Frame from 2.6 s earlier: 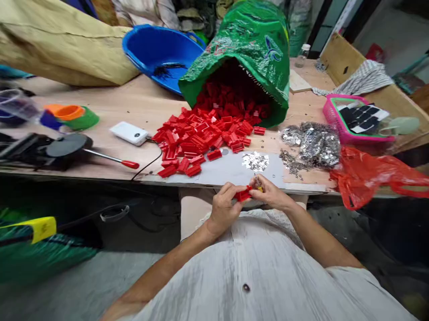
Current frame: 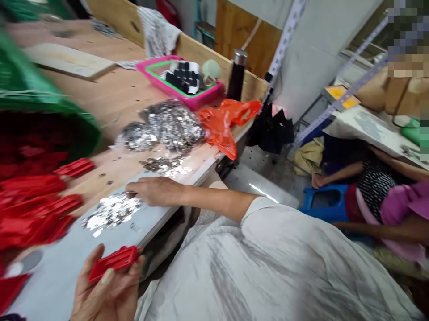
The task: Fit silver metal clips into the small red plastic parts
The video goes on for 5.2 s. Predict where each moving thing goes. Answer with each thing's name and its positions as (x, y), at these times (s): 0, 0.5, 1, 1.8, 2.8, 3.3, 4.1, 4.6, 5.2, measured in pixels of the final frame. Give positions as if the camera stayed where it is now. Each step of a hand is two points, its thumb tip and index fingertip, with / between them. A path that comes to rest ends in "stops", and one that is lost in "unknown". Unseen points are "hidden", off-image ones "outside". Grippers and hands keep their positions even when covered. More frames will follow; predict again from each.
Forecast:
small red plastic part: hidden hidden (109, 252) (71, 284) (90, 280) (91, 282) (73, 318) (82, 312) hidden
small yellow-handled tool: hidden (129, 207) (130, 225) hidden (126, 253) hidden hidden hidden hidden
right hand: (134, 198)/(130, 200) (129, 219)/(132, 219) (120, 243)/(124, 242) (101, 272)/(103, 276) (129, 254)/(119, 262) (123, 260)/(122, 265) (99, 299)/(75, 302) (96, 291)/(86, 299) (137, 219)/(135, 219)

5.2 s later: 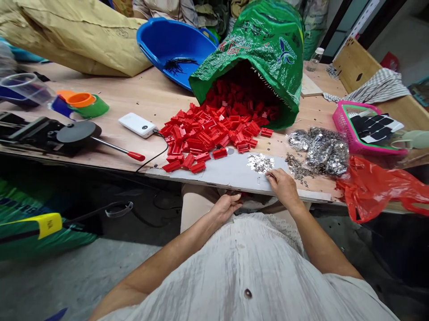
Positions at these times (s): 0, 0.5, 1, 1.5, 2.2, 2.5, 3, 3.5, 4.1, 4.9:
small red plastic part: (220, 153) (220, 153) (221, 156) (239, 179) (245, 188) stops
left hand: (243, 196)/(241, 194) (224, 168)/(225, 160) (219, 156)/(220, 155) (239, 178)/(237, 176) (245, 192)/(244, 185) stops
right hand: (268, 176)/(266, 175) (264, 172)/(261, 171) (265, 171)/(263, 171) (304, 170)/(300, 168) (295, 171)/(293, 164) (291, 171)/(290, 164) (292, 171)/(288, 169) (284, 169)/(281, 170) (288, 170)/(283, 169) (280, 173)/(278, 172)

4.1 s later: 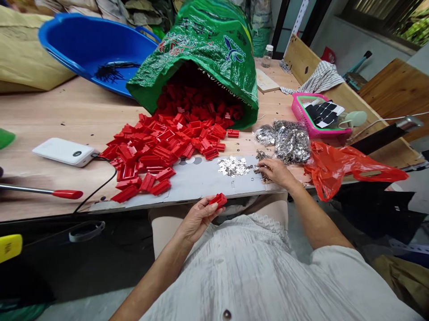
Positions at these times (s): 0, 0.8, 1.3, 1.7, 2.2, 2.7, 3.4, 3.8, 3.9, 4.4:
left hand: (219, 206)/(218, 198) (219, 205)/(216, 198) (218, 205)/(215, 197) (219, 206)/(217, 198) (220, 205)/(219, 199) (224, 203)/(222, 197) stops
right hand: (260, 168)/(256, 168) (253, 173)/(251, 173) (251, 167)/(250, 167) (254, 168)/(253, 169) (252, 167)/(250, 169) (254, 167)/(250, 168) (253, 170)/(250, 169) (250, 163)/(251, 164) (252, 163)/(252, 164) (254, 169)/(253, 166)

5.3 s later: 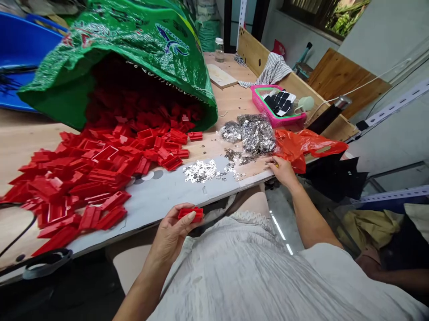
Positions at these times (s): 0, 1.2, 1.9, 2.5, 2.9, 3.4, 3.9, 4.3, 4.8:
small yellow-handled tool: hidden hidden hidden (243, 175) (216, 199) (208, 206) hidden hidden hidden
silver metal clip: hidden hidden (239, 176) (230, 182) (201, 204) (194, 208) hidden hidden hidden
right hand: (270, 162)/(266, 161) (275, 172)/(272, 162) (243, 175)/(241, 176) (232, 180)/(232, 180) (205, 205)/(205, 206) (200, 208)/(196, 212) stops

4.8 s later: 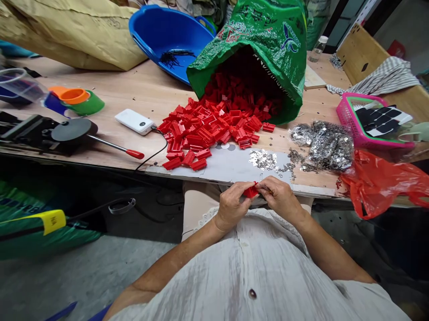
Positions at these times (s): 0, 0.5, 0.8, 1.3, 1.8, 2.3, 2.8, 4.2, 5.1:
small red plastic part: (251, 191) (251, 188) (254, 192) (255, 192) (255, 190) (254, 189) (249, 188) (248, 192) (250, 200)
small yellow-handled tool: hidden (277, 187) (276, 191) hidden hidden hidden (266, 189) (273, 187) (268, 191)
left hand: (255, 194)/(257, 185) (257, 193)/(255, 184) (256, 191)/(257, 191) (256, 193)/(255, 194) (257, 192)/(257, 193) (256, 192)/(256, 194) (253, 192)/(250, 177) (252, 195)/(252, 189) (258, 208)/(254, 197)
right hand: (260, 188)/(255, 190) (265, 187)/(263, 188) (265, 190)/(262, 190) (267, 195)/(257, 196) (266, 193)/(260, 195) (265, 196)/(258, 197) (266, 190)/(263, 191) (261, 187)/(261, 188) (257, 199)/(259, 192)

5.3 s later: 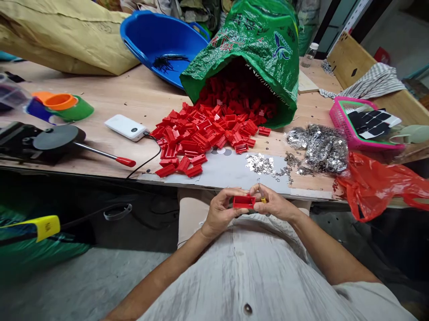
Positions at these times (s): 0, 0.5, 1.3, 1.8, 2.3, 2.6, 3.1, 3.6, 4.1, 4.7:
small red plastic part: (244, 202) (225, 187) (229, 190) (230, 186) (241, 187) (239, 185) (240, 184) (235, 182) stops
small yellow-handled tool: (261, 197) hidden hidden hidden (259, 183) (261, 182) (261, 186) (255, 185) (250, 184) (246, 186)
silver metal clip: hidden hidden hidden (258, 170) (250, 180) hidden hidden hidden hidden hidden
left hand: (248, 210)/(241, 197) (231, 192)/(224, 182) (236, 194)/(228, 184) (236, 191)/(230, 175) (245, 196)/(245, 179) (241, 190)/(239, 173) (241, 189)/(239, 173) (242, 190)/(240, 178) (241, 188)/(246, 177) (240, 188)/(244, 179)
right hand: (253, 204)/(252, 195) (260, 170)/(258, 171) (263, 173)/(260, 174) (260, 173)/(261, 171) (245, 191)/(251, 184) (248, 187)/(253, 184) (248, 191)/(253, 184) (253, 185)/(247, 181) (250, 187)/(245, 186) (247, 187)/(243, 187)

